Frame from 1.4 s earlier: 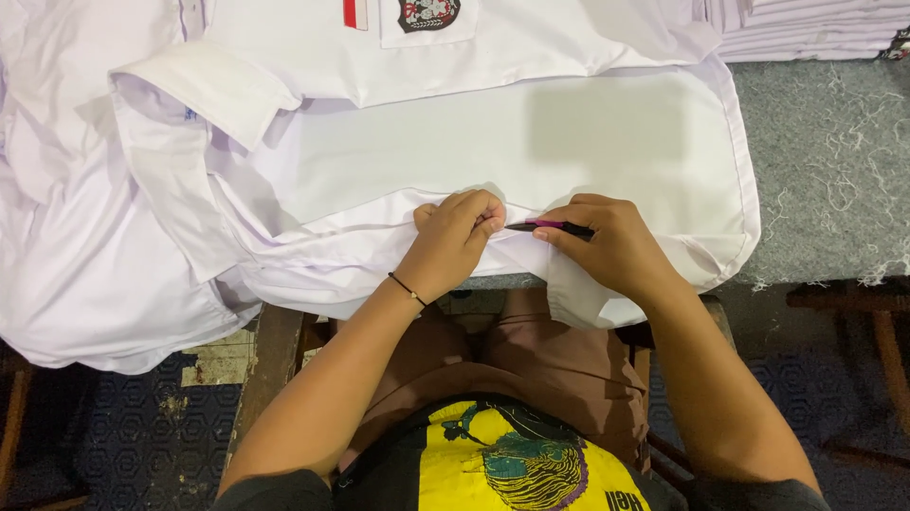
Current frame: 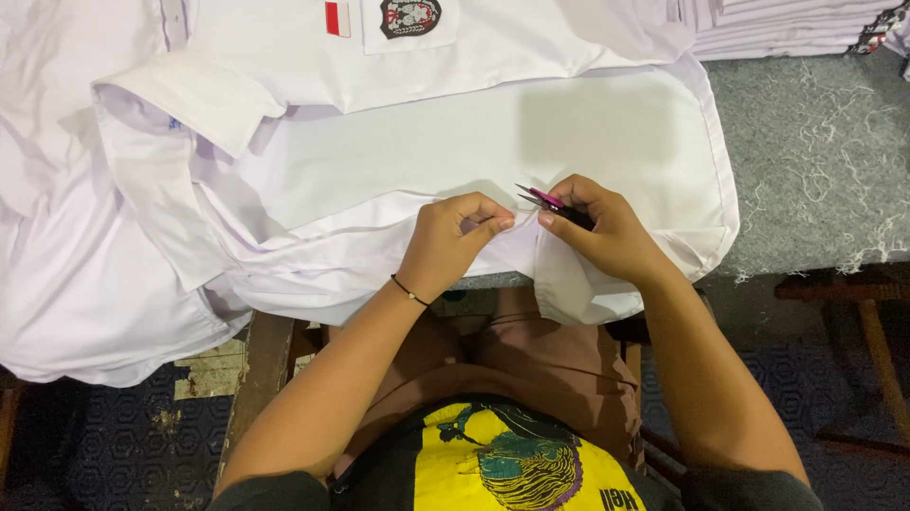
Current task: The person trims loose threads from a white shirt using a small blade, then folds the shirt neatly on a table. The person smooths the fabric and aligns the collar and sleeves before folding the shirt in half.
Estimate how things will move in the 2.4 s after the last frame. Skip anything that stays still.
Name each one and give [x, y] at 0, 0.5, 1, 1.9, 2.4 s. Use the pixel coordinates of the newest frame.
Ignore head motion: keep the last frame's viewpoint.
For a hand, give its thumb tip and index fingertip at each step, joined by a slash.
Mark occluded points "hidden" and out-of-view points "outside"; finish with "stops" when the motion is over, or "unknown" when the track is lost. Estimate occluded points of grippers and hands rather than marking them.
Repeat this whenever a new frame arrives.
pink and black thread snips: [556, 207] [552, 209] [572, 233] [561, 237] [558, 236]
left hand: [511, 223]/[510, 220] [524, 226]/[522, 225] [511, 277]/[511, 257] [522, 247]/[526, 245] [503, 230]/[502, 241]
right hand: [548, 217]/[547, 209] [545, 221]/[540, 219] [557, 247]/[561, 254] [550, 252]/[555, 256] [543, 252]/[555, 260]

